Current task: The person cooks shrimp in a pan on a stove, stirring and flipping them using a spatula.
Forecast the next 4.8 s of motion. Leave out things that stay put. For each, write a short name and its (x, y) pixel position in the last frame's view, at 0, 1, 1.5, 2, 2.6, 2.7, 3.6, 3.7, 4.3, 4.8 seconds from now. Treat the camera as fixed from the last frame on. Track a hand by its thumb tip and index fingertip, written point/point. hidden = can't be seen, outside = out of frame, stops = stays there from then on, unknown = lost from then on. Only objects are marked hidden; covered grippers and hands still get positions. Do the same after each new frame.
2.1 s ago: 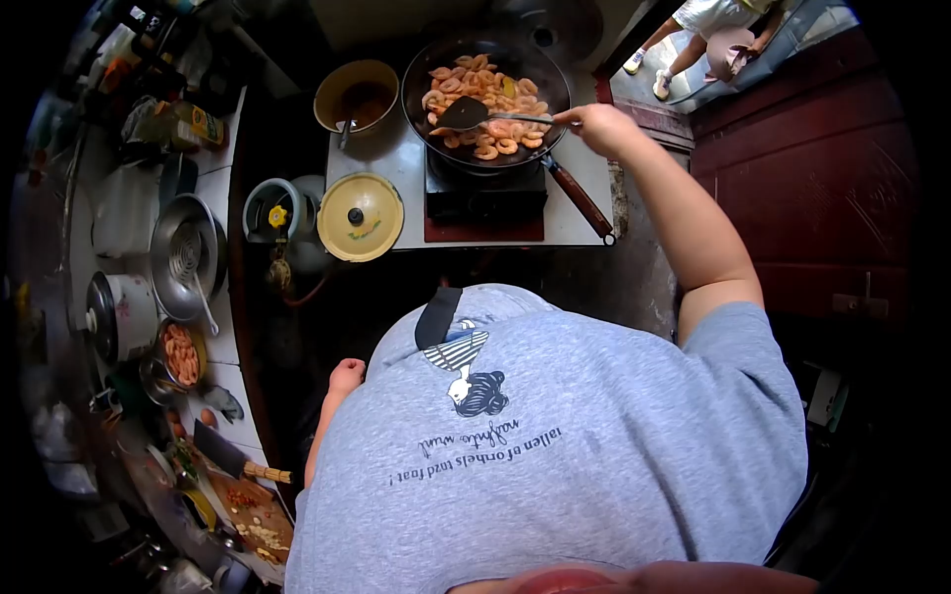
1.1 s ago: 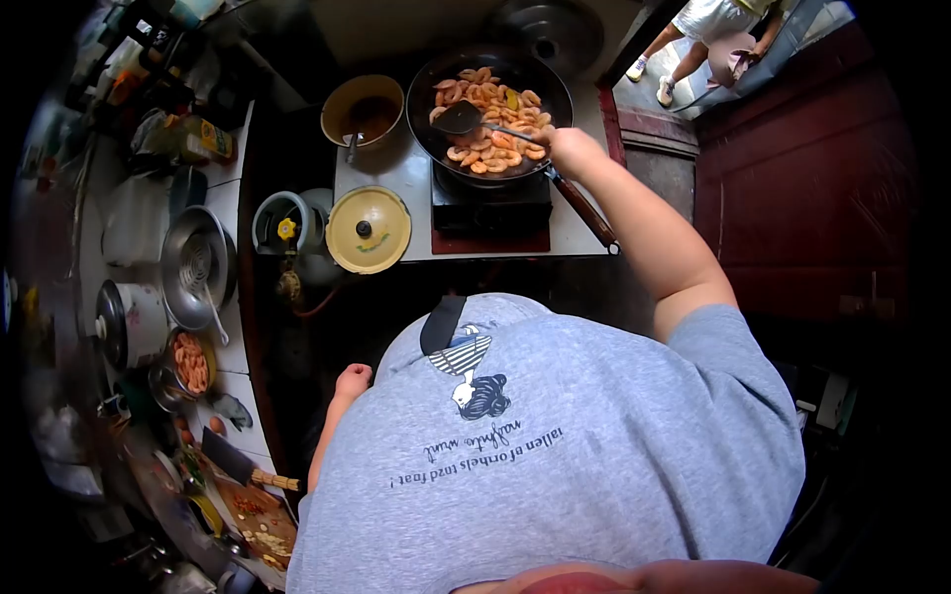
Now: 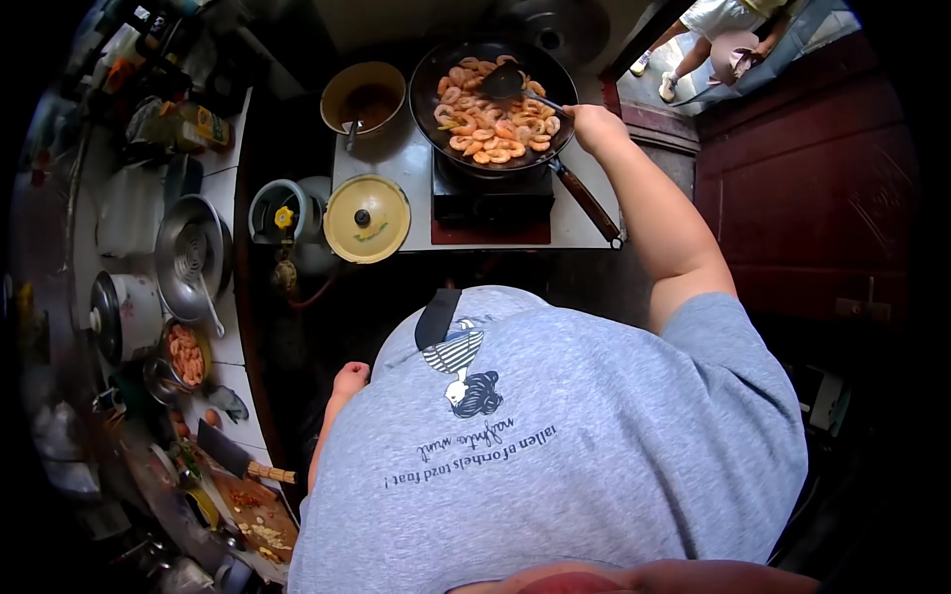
metal spatula: (526, 94) (558, 128) (562, 121) (572, 136) (558, 140) (551, 137) (539, 147) (524, 151) (514, 154) (503, 143)
right hand: (580, 118)/(566, 111) (628, 145)/(611, 135) (634, 127)/(618, 117) (630, 112)/(609, 117) (618, 115)/(594, 121) (607, 118)/(587, 122) (590, 141)/(573, 143) (583, 154)/(569, 152) (560, 188)/(550, 176) (546, 186)/(542, 172)

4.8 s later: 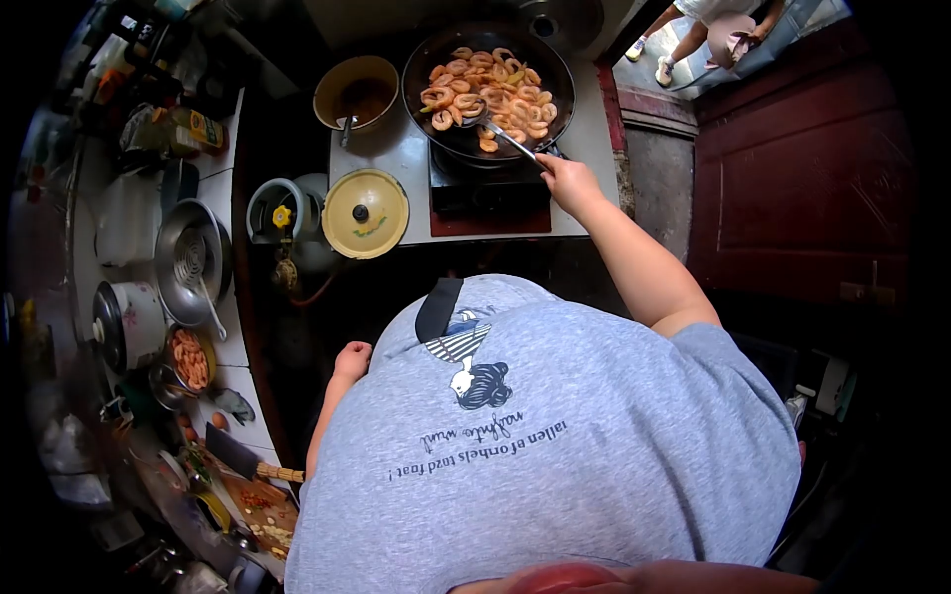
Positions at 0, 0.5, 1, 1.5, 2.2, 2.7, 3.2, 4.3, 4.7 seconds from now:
metal spatula: (499, 132) (495, 123) (529, 114) (537, 114) (528, 119) (513, 119) (531, 109) (529, 135) (540, 131)
right hand: (545, 174)/(540, 159) (569, 166)/(551, 155) (589, 166)/(581, 147) (591, 162)/(584, 147) (572, 161)/(577, 148) (570, 166)/(569, 152) (589, 161)/(581, 146) (599, 177)/(589, 159) (611, 171)/(600, 153)

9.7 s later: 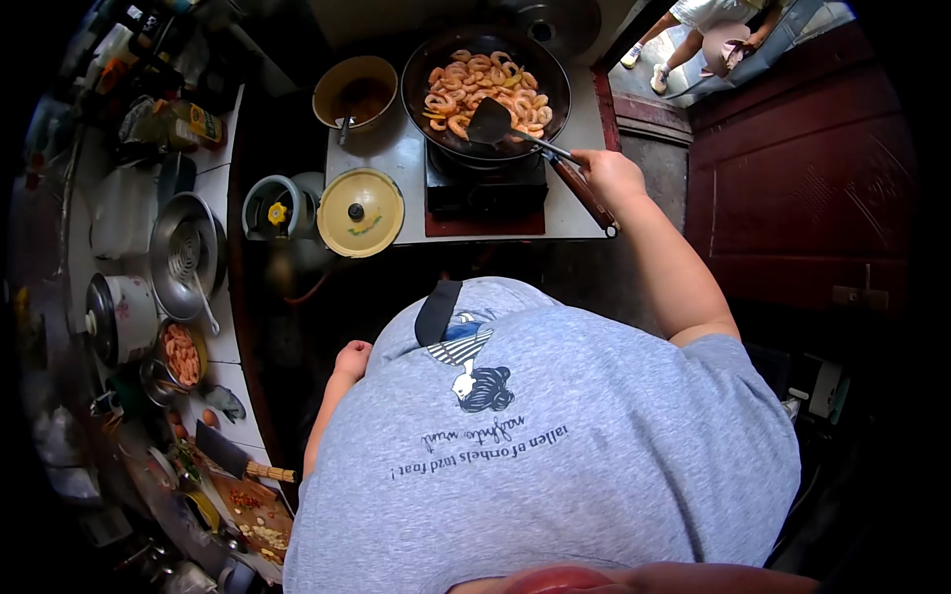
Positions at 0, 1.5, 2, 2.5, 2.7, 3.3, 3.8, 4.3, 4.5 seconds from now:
metal spatula: (519, 135) (506, 133) (489, 122) (520, 128) (524, 139) (526, 128) (517, 115) (506, 122) (511, 131)
right hand: (580, 169)/(576, 158) (564, 167)/(556, 153) (550, 157)/(537, 144) (587, 157)/(573, 142) (592, 164)/(577, 151) (596, 147)/(579, 141) (587, 139)/(571, 128) (577, 142)/(562, 131) (587, 146)/(569, 140)

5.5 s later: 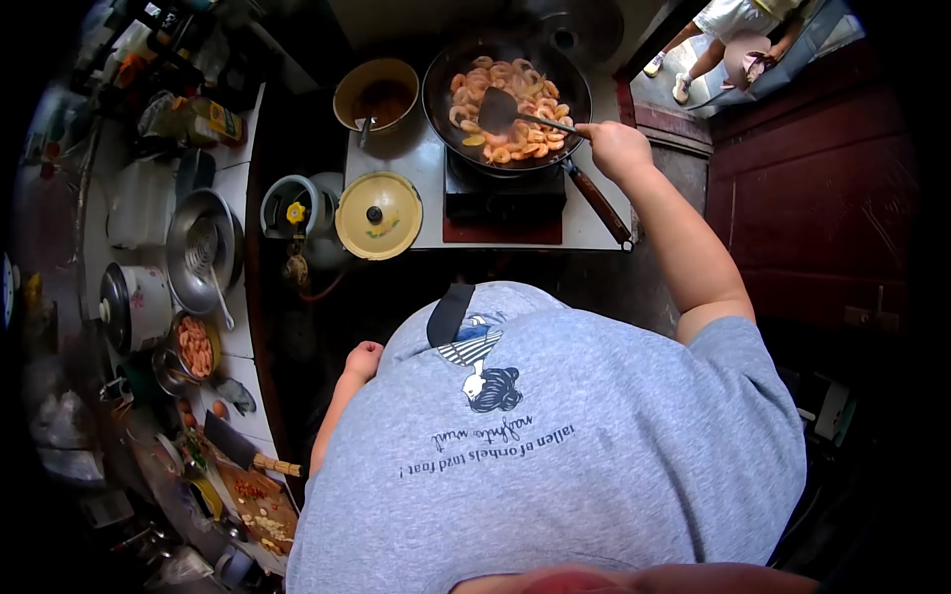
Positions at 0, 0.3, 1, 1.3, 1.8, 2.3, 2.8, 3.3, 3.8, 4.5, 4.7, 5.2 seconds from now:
metal spatula: (525, 119) (517, 122) (518, 129) (524, 125) (536, 134) (520, 125) (511, 120) (509, 107) (499, 118) (542, 135) (529, 139) (520, 129)
right hand: (597, 139)/(582, 130) (592, 149)/(579, 137) (592, 156)/(579, 143) (597, 155)/(583, 144) (603, 159)/(590, 147) (581, 170)/(571, 152) (575, 164)/(567, 151) (568, 145)/(560, 132) (558, 150)/(548, 137) (606, 173)/(592, 156) (590, 177)/(585, 161) (582, 169)/(570, 146)

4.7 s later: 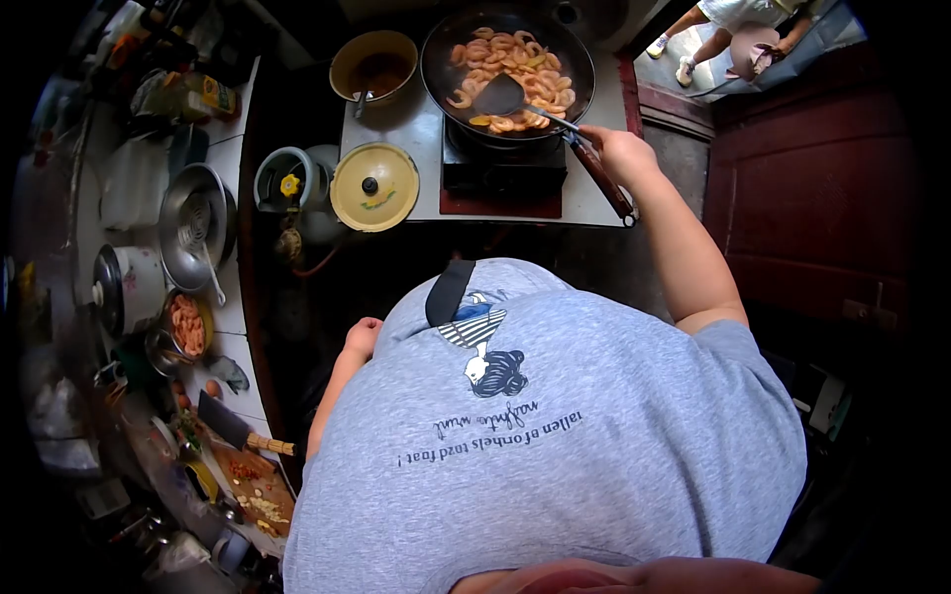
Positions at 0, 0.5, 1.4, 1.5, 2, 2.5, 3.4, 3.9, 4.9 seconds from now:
metal spatula: (530, 108) (522, 98) (506, 100) (510, 101) (526, 112) (519, 102) (571, 110) (546, 120) (533, 113)
right hand: (593, 148)/(588, 133) (585, 140)/(572, 117) (568, 136)/(557, 123) (574, 141)/(563, 125) (594, 148)/(585, 136) (570, 153)/(555, 135) (623, 141)/(610, 126) (603, 152)/(593, 140) (596, 148)/(574, 132)

